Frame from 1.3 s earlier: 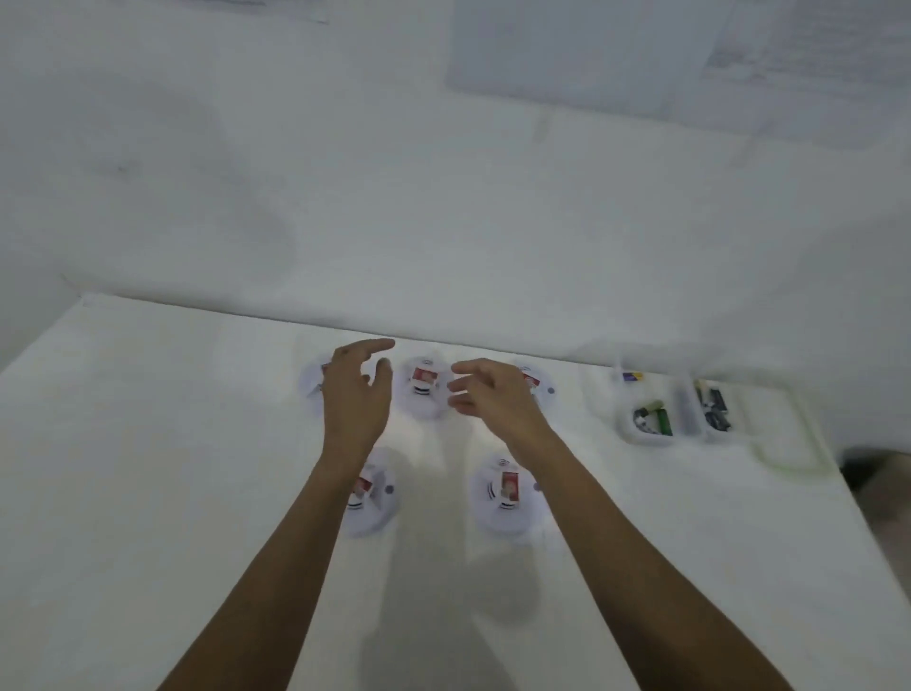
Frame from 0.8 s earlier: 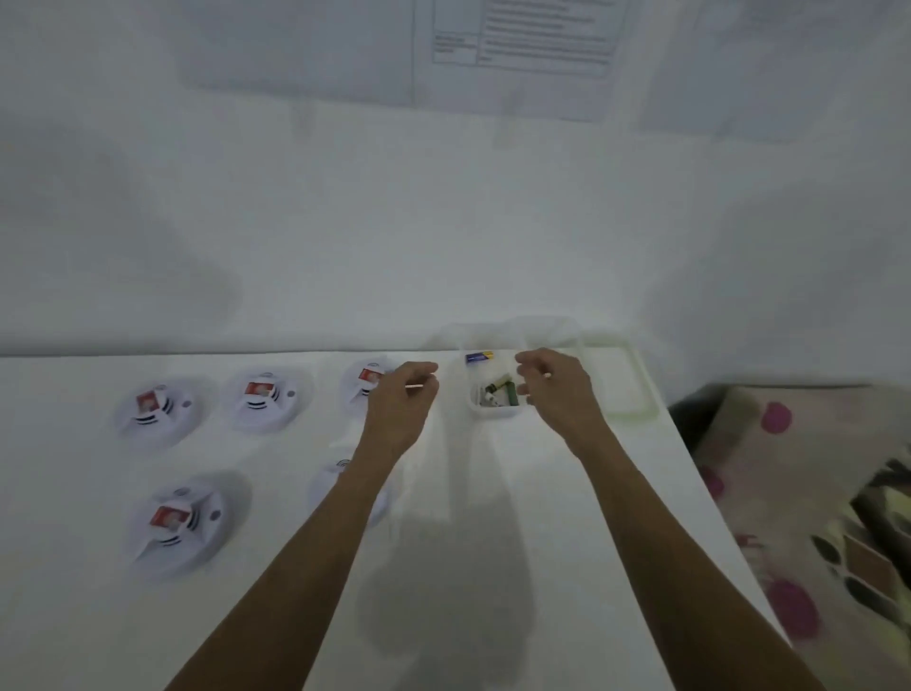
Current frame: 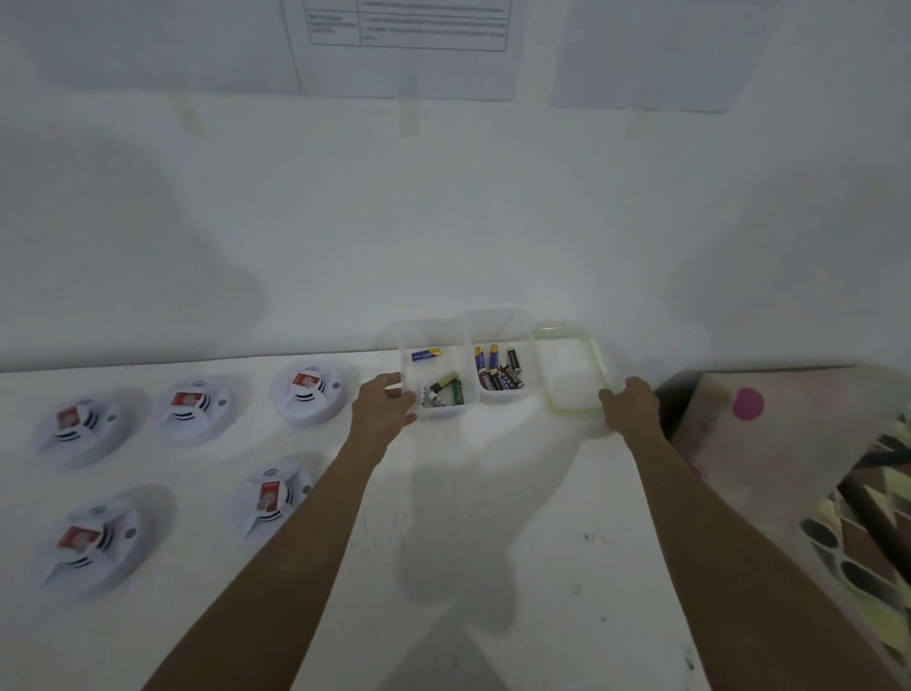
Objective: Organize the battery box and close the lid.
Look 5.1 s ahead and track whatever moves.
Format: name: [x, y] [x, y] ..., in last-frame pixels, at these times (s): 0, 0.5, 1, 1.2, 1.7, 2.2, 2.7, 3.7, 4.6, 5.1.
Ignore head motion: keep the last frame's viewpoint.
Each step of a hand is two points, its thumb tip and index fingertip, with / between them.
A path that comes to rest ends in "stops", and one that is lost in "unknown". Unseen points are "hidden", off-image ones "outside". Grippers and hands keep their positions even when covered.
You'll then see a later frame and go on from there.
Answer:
clear plastic battery box: [436, 375] [432, 379] [416, 469] [400, 538] [320, 635] [308, 625] [297, 654] [300, 654] [301, 641] [298, 639]
clear lid with green rim: [574, 370] [583, 375] [581, 379] [508, 416] [341, 518] [311, 539] [300, 596] [311, 624] [314, 615] [309, 616]
left hand: [410, 394]/[404, 380] [406, 409]/[402, 388] [371, 476]/[376, 459] [341, 535]/[360, 510] [255, 600]/[292, 577] [236, 583]/[256, 562] [187, 606]/[205, 576] [198, 640]/[214, 608] [198, 618]/[206, 585] [231, 661]/[217, 601]
right hand: [606, 392]/[628, 387] [620, 386]/[619, 385] [617, 401]/[625, 407] [548, 450]/[540, 444] [386, 580]/[369, 543] [348, 609]/[320, 575] outside/[313, 623] [351, 658]/[348, 614] [365, 620]/[379, 584] [346, 605]/[362, 535]

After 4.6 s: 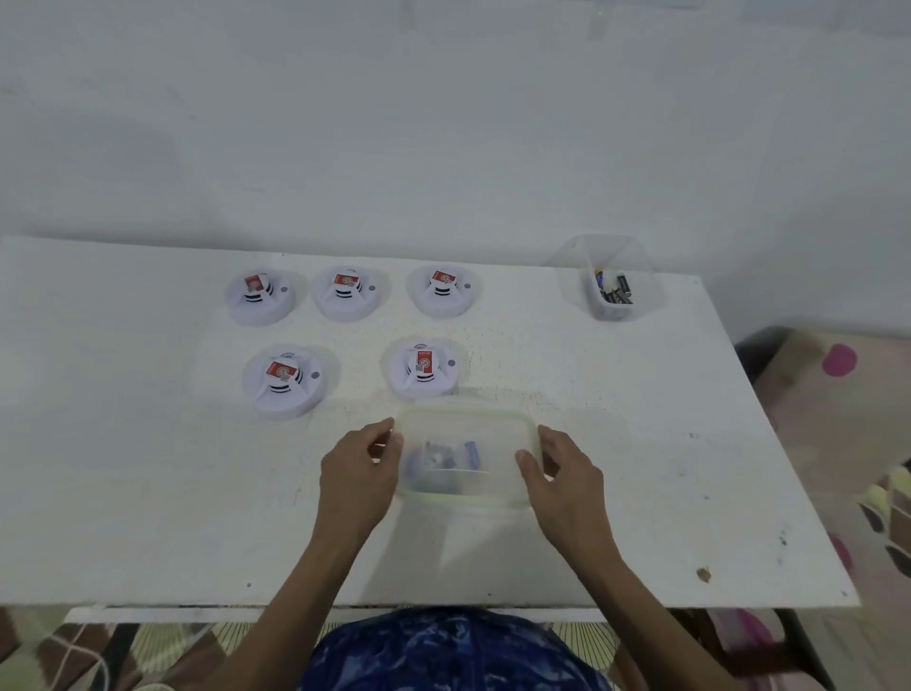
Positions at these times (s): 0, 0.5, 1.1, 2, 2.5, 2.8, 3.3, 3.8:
clear plastic battery box: [461, 467] [462, 463] [468, 463] [456, 470] [456, 470] [458, 470] [530, 399] [555, 310]
clear lid with green rim: [465, 454] [465, 452] [469, 458] [456, 465] [456, 465] [458, 465] [533, 395] [557, 305]
left hand: [391, 432]/[388, 414] [426, 460]/[403, 423] [416, 433]/[407, 397] [419, 444]/[410, 438] [420, 450]/[421, 449] [424, 455]/[420, 443] [512, 437]/[491, 376] [547, 354]/[517, 296]
right hand: [525, 452]/[531, 431] [510, 438]/[519, 391] [503, 452]/[505, 416] [495, 445]/[505, 455] [494, 445]/[497, 454] [493, 456]/[497, 449] [550, 417]/[560, 387] [573, 352]/[577, 302]

